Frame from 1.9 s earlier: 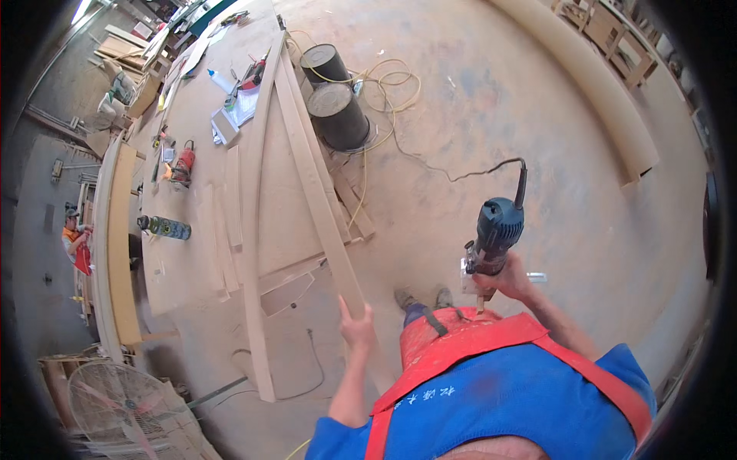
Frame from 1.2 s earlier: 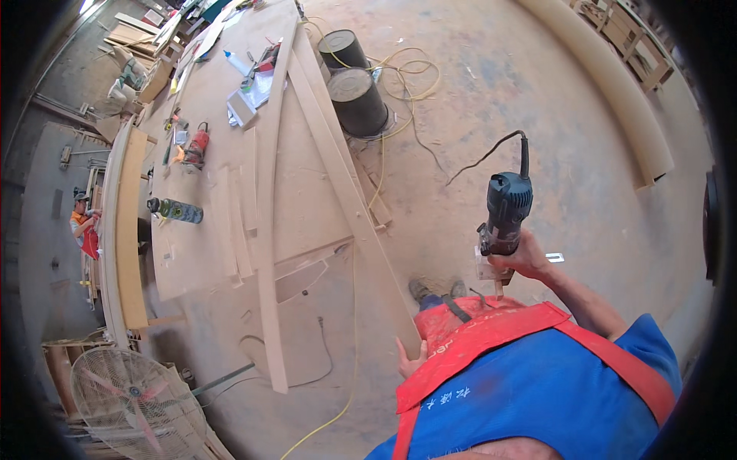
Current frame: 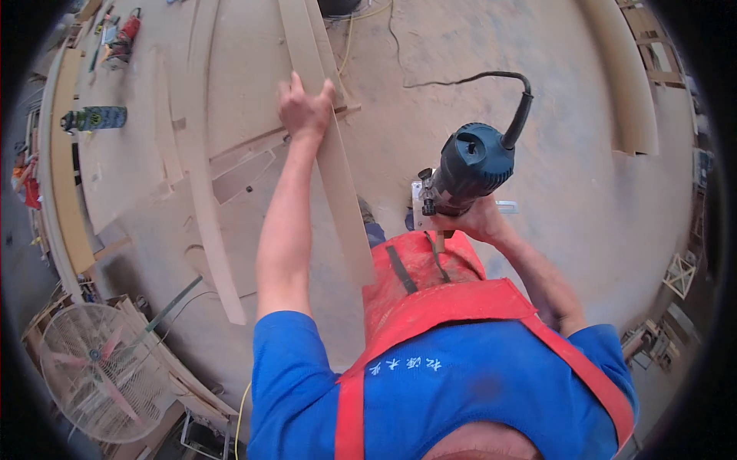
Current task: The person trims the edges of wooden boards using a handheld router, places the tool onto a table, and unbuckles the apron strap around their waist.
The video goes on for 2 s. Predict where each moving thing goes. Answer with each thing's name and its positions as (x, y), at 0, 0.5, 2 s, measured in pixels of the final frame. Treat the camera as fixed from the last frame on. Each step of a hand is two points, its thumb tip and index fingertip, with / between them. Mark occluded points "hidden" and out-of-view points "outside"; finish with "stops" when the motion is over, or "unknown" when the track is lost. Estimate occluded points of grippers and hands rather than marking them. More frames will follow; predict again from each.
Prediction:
blue handheld trim router: (465, 172) (483, 193) (460, 241)
long narrow wooden board: (304, 58) (353, 42) (385, 109)
left hand: (329, 84)/(294, 74) (373, 59)/(345, 33) (372, 13)/(355, 6)
right hand: (435, 214)/(438, 189) (437, 235)/(440, 206) (435, 223)/(433, 191)

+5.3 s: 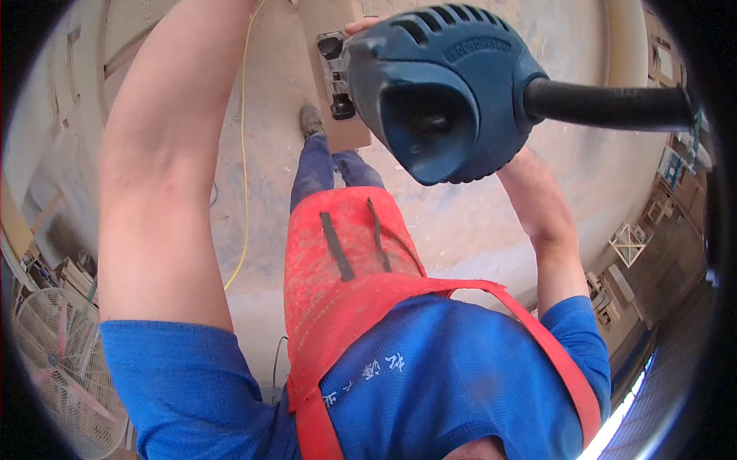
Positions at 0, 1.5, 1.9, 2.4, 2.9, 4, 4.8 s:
blue handheld trim router: (428, 92) (419, 94) (405, 26) outside outside outside hidden
right hand: (361, 98)/(349, 73) (374, 72)/(365, 33) (363, 27)/(351, 0) (341, 15)/outside (334, 1)/outside outside unknown

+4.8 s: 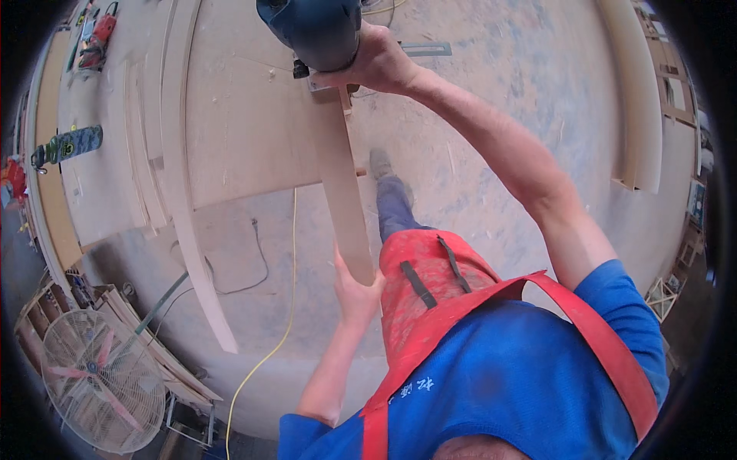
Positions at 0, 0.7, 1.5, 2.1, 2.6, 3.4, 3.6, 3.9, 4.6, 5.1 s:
blue handheld trim router: (317, 29) (333, 56) (327, 56) outside outside (301, 48) (302, 43) (292, 8) outside outside
long narrow wooden board: (329, 121) (308, 20) (311, 35) (324, 89) (318, 89) (318, 133) (323, 135) (321, 108) (319, 103) (324, 112)
left hand: (377, 271)/(336, 242) (357, 150)/(326, 125) (360, 177)/(341, 158) (361, 177)/(343, 162) (360, 177)/(338, 154) (349, 136)/(326, 110) (350, 139)/(328, 115) (348, 142)/(328, 117) (349, 146)/(335, 126) (350, 160)/(338, 140)
right hand: (322, 82)/(318, 46) (329, 96)/(324, 46) (328, 73)/(323, 24) (310, 10)/outside outside (317, 52)/(312, 2) (319, 57)/outside (313, 27)/outside outside outside

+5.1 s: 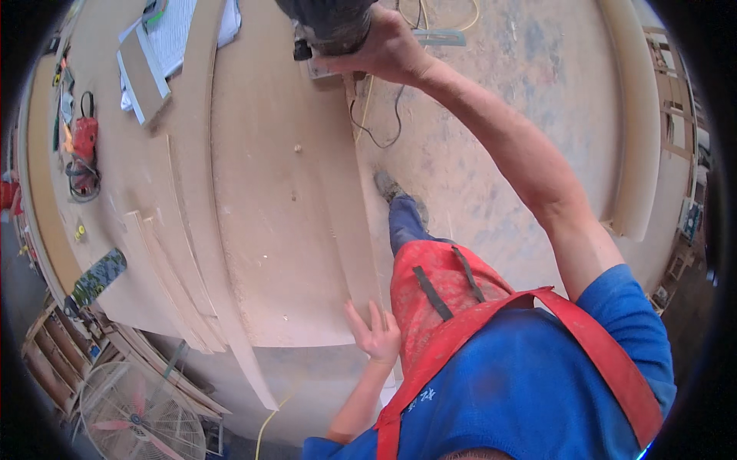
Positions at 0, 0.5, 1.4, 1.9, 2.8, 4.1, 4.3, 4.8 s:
blue handheld trim router: (330, 21) (307, 15) (345, 196) (326, 144) (332, 150) (310, 39) (305, 50) outside
long narrow wooden board: (357, 264) (342, 211) (345, 271) (350, 224) (355, 241) (350, 209) (356, 225) (343, 183)
left hand: (381, 313)/(373, 301) (351, 156)/(325, 125) (371, 260)/(358, 237) (366, 238)/(350, 210) (366, 239)/(353, 205) (347, 123)/(314, 82) (344, 138)/(315, 96) (347, 138)/(333, 94)
right hand: (324, 65)/(319, 6) (314, 71)/(321, 19) (354, 173)/(348, 131) (340, 154)/(336, 91) (350, 158)/(352, 91) (327, 62)/(333, 5) (328, 62)/(329, 7) (319, 12)/outside

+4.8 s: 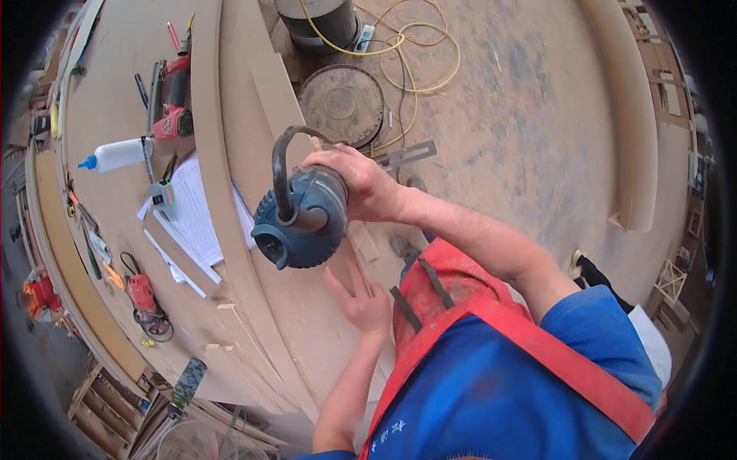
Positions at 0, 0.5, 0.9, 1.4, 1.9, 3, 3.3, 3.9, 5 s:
blue handheld trim router: (304, 214) (268, 154) (252, 100) (241, 42) (253, 3) (462, 96) (454, 144) (461, 113) (545, 145)
long narrow wooden board: (368, 328) (350, 286) (342, 271) (343, 271) (345, 263) (367, 361) (350, 373) (345, 367) (371, 380)
left hand: (365, 285)/(349, 260) (367, 286)/(349, 266) (367, 289)/(353, 269) (367, 291)/(352, 269) (368, 290)/(348, 271) (386, 294)/(372, 283) (372, 319)/(345, 313) (390, 257)/(364, 242) (382, 304)/(353, 302)
right hand: (323, 218)/(307, 169) (303, 168)/(284, 115) (287, 127)/(276, 79) (267, 84)/(265, 44) (261, 45)/(265, 21) (406, 168)/(430, 160) (367, 214)/(380, 193) (428, 196)/(400, 157) (533, 210)/(496, 176)

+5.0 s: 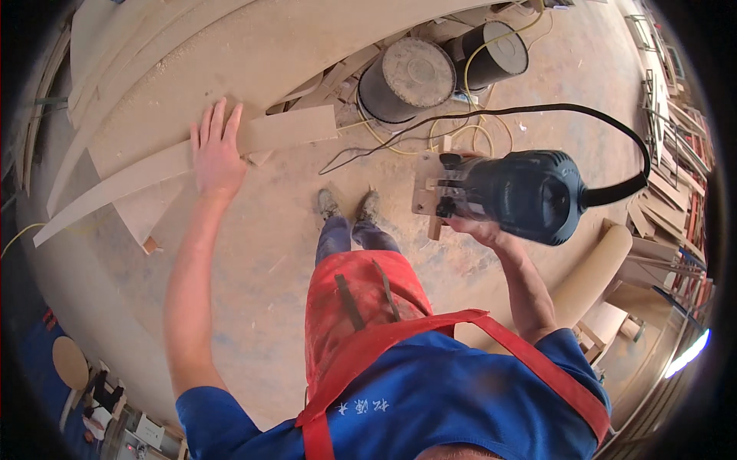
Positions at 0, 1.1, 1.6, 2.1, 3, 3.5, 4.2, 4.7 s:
blue handheld trim router: (507, 193) (396, 203) (385, 204) (386, 197) (384, 197) (381, 178) (394, 166) (398, 151)
left hand: (238, 148)/(241, 106) (248, 158)/(249, 102) (237, 158)/(254, 108) (239, 154)/(255, 109) (240, 168)/(255, 123) stops
right hand: (445, 220)/(449, 174) (357, 181)/(351, 143) (350, 188)/(346, 142) (348, 178)/(343, 132) (343, 180)/(341, 132) (342, 174)/(338, 123) (338, 165)/(341, 114) (340, 147)/(336, 103)

